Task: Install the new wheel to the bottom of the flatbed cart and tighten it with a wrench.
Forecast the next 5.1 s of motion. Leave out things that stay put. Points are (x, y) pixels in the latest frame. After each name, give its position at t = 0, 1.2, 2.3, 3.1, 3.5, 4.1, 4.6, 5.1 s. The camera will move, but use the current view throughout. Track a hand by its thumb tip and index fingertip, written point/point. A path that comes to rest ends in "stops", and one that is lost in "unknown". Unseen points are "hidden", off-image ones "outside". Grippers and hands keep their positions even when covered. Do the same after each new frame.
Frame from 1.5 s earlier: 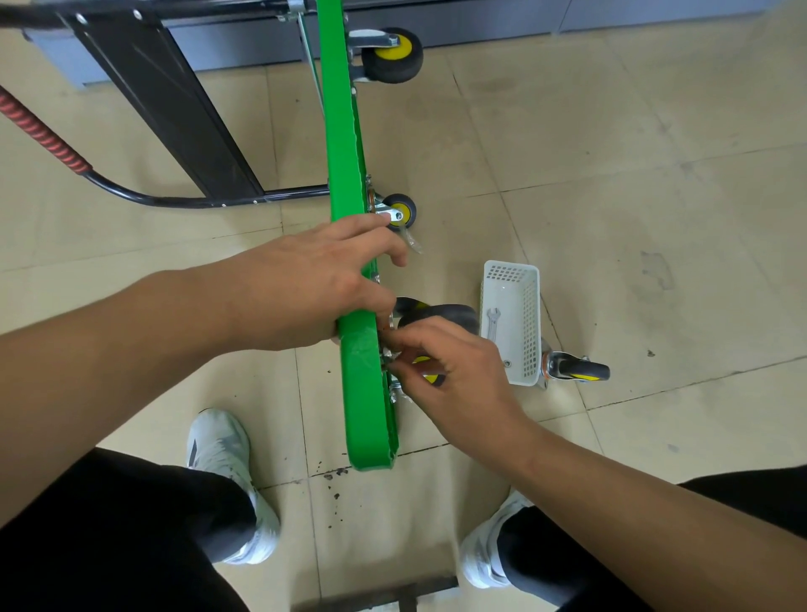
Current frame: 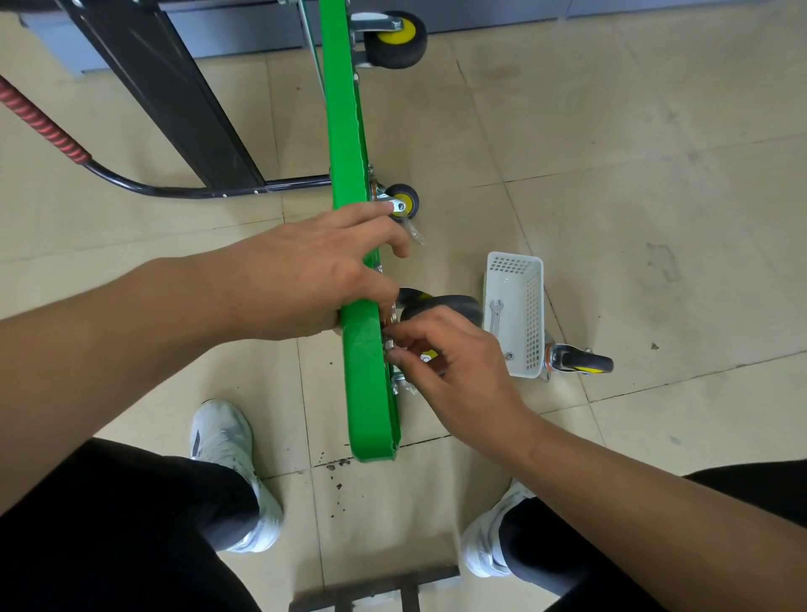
right hand: (391, 348)/(391, 332) (388, 358)/(394, 336) (390, 353)/(398, 331) (389, 353)/(397, 332) (393, 348)/(397, 337) (391, 352)/(397, 334) (392, 351)/(398, 331) (485, 337)/(500, 308)

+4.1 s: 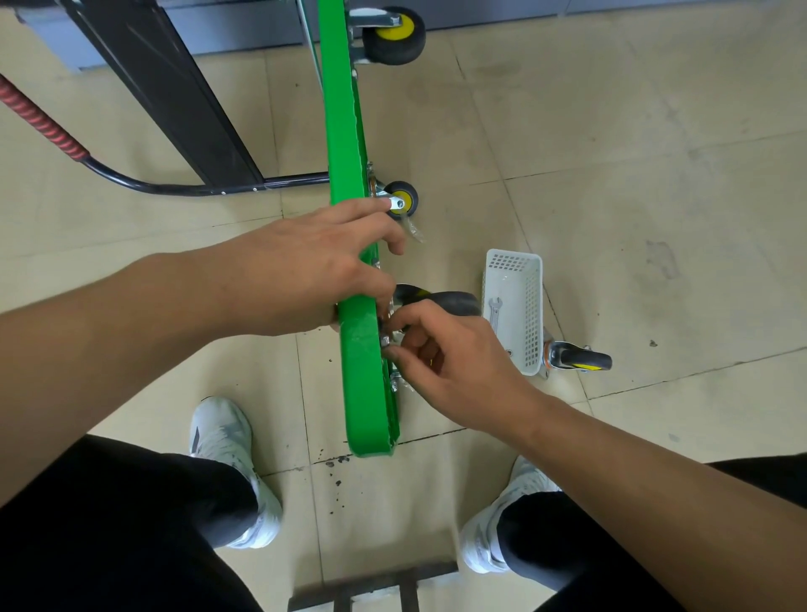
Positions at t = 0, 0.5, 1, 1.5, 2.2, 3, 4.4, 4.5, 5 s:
small silver nut: hidden hidden hidden hidden hidden hidden (424, 375) (408, 370) (389, 350)
left hand: (338, 328)/(375, 311) (335, 327)/(374, 308) (337, 333)/(377, 316) (348, 321)/(383, 312) (341, 306)/(376, 312) (337, 307)/(374, 314) (340, 326)/(379, 308) stops
right hand: (389, 348)/(395, 330) (390, 347)/(396, 327) (483, 333)/(498, 305) (514, 354)/(518, 342) (505, 355)/(505, 344) (495, 355)/(504, 340) (422, 382)/(422, 367) (409, 373)/(409, 357) (385, 362)/(389, 346)

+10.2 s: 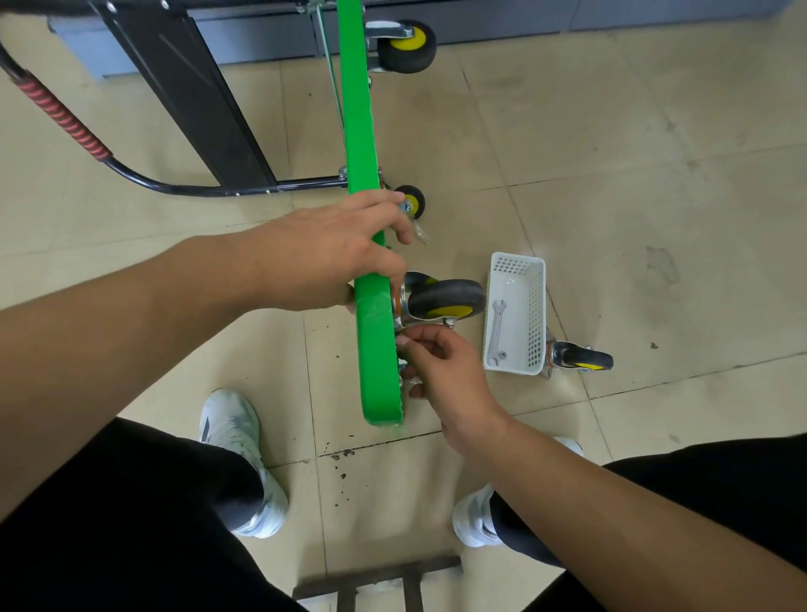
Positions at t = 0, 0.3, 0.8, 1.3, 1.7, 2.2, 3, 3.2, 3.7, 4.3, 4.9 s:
right hand: (398, 336)/(398, 334) (398, 341)/(397, 335) (399, 342)/(399, 333) (403, 345)/(398, 346) (400, 344)/(398, 333) (400, 344)/(398, 346) (402, 338)/(398, 348) (399, 342)/(394, 334) (401, 337)/(396, 344) (398, 339)/(394, 343) (409, 356)/(405, 365)

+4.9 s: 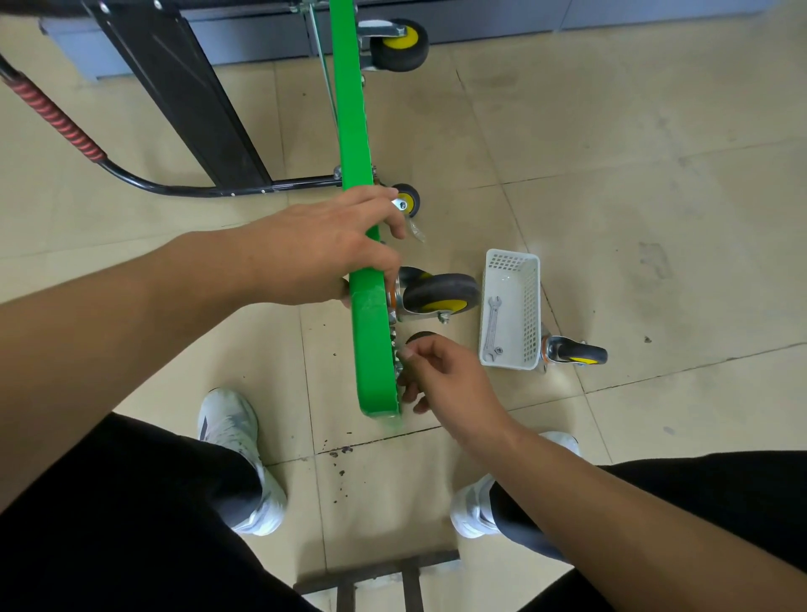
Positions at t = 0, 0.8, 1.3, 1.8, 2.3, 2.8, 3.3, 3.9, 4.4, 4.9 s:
small silver nut: (498, 351) hidden hidden hidden hidden (518, 291) (510, 224) (457, 173) (426, 229) (401, 253)
left hand: (348, 303)/(383, 285) (343, 295)/(384, 286) (343, 295)/(386, 282) (344, 287)/(382, 285) (365, 279)/(381, 287) (349, 287)/(390, 280) (355, 297)/(392, 287) stops
right hand: (405, 351)/(401, 359) (471, 365)/(476, 345) (500, 352)/(503, 333) (503, 351)/(500, 339) (492, 351)/(495, 344) (520, 300)/(514, 290) (507, 238)/(512, 220) (460, 190)/(468, 183) (427, 240)/(426, 227) (396, 265)/(398, 253)

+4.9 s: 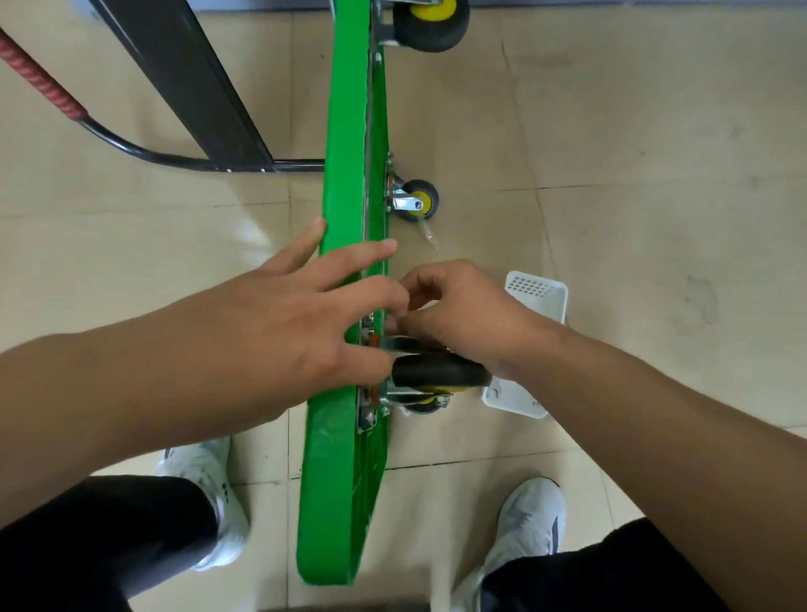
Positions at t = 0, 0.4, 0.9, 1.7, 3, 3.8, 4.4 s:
left hand: (315, 380)/(362, 378) (321, 366)/(359, 372) (318, 370)/(362, 374) (322, 365)/(360, 371) (319, 354)/(361, 370) stops
right hand: (387, 324)/(391, 310) (383, 338)/(382, 327) (374, 336)/(379, 324) (373, 331)/(380, 325) (373, 320)/(381, 321) (376, 334)/(381, 329) (374, 328)/(381, 322)

